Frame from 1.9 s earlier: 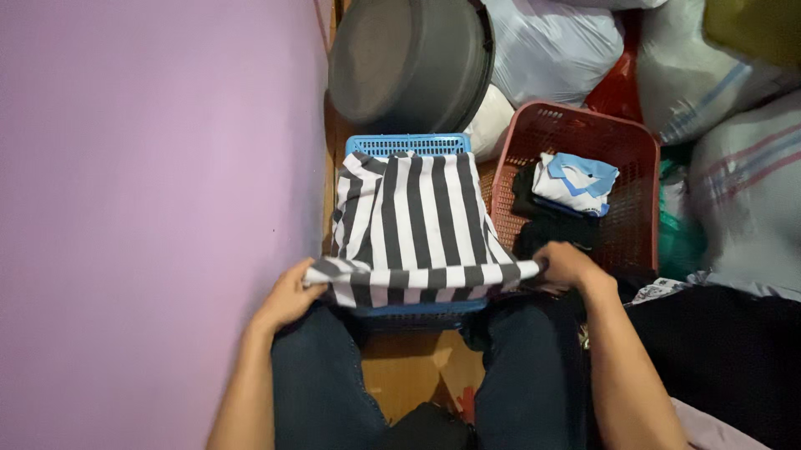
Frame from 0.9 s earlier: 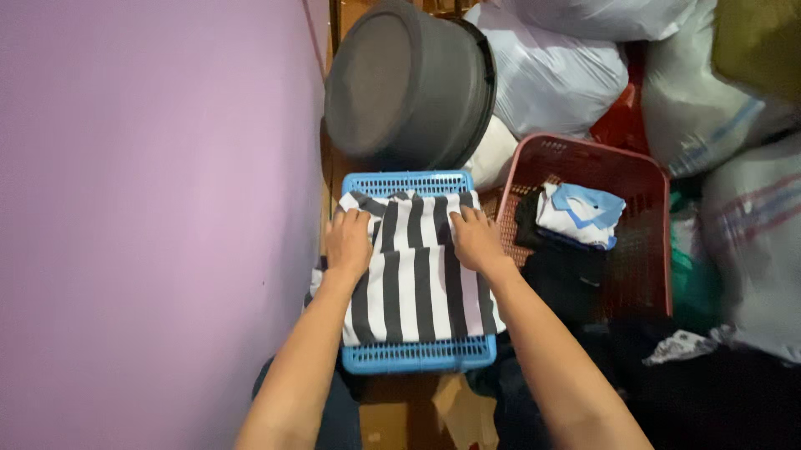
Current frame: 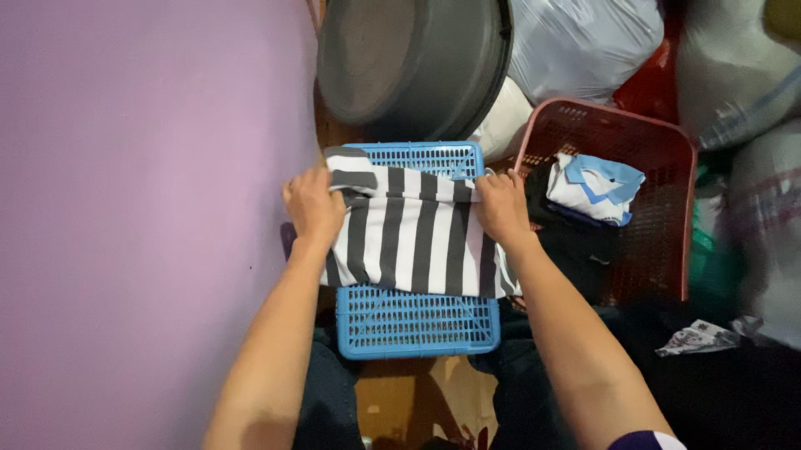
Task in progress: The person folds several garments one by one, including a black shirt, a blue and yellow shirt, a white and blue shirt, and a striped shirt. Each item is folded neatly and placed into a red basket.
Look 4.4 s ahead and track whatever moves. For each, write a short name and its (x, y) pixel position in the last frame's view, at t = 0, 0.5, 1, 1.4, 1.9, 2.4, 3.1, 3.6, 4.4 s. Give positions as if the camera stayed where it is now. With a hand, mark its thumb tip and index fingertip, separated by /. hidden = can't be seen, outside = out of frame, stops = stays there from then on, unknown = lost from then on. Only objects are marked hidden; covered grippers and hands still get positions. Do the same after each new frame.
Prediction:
black and white striped shirt: (416, 228) (414, 245) (417, 244) (408, 245) (401, 245) (438, 246) (441, 247) (442, 246) (408, 244)
left hand: (325, 187)/(321, 168) (319, 276)/(321, 272) (332, 280)/(327, 254) (305, 263)/(328, 270) (316, 248)/(298, 232) (414, 298)/(424, 269) (451, 272)/(435, 232) (445, 273)/(429, 234) (369, 230)/(373, 210)
right hand: (485, 197)/(480, 188) (502, 239)/(499, 234) (511, 255)/(514, 242) (454, 253)/(469, 221) (347, 258)/(354, 227) (463, 224)/(450, 214) (500, 266)/(513, 273) (500, 232)/(517, 221) (399, 274)/(410, 237)

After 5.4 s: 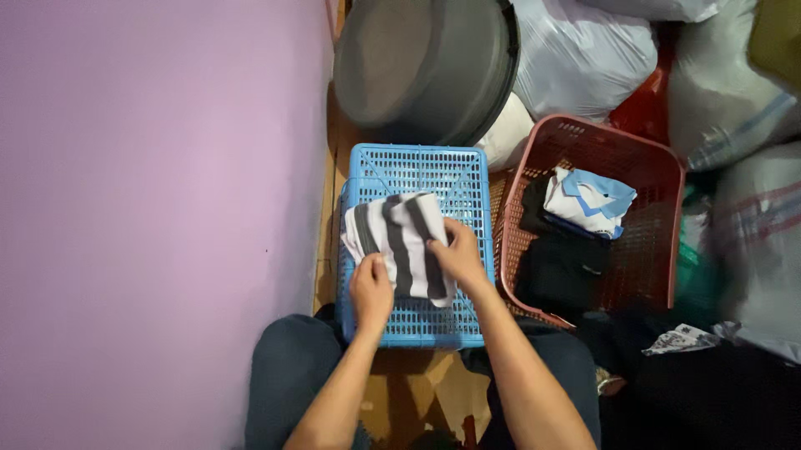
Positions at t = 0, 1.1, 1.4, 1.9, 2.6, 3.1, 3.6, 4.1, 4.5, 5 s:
black and white striped shirt: (400, 244) (397, 251) (398, 250) (409, 257) (480, 299) (523, 272) (566, 239) (593, 193) (581, 197) (590, 200)
left hand: (379, 253)/(382, 249) (379, 238)/(346, 245) (370, 235)/(356, 235) (383, 241)/(371, 244) (443, 303)/(445, 273) (503, 270)/(500, 251) (544, 237)/(543, 219) (567, 210)/(584, 185) (563, 213)/(574, 194) (560, 233)/(568, 216)
right hand: (426, 246)/(425, 229) (397, 265)/(410, 230) (425, 251)/(450, 244) (429, 254)/(447, 242) (568, 322)/(521, 295) (549, 285)/(550, 270) (588, 259)/(592, 247) (589, 220)/(607, 198) (580, 222)/(588, 203) (566, 232)/(583, 217)

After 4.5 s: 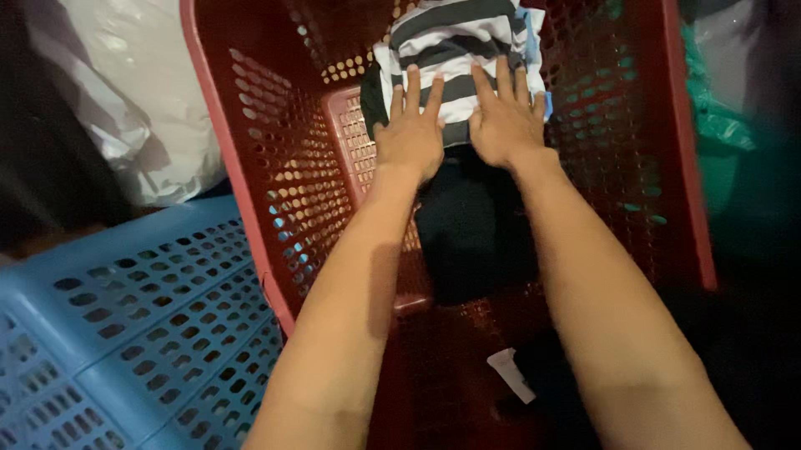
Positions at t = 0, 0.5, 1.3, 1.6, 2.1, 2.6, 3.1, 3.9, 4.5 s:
black and white striped shirt: (457, 69) (465, 84) stops
left hand: (439, 123)/(440, 72) (413, 264)/(411, 212) outside outside unknown
right hand: (479, 113)/(479, 66) (450, 182)/(468, 132) outside unknown

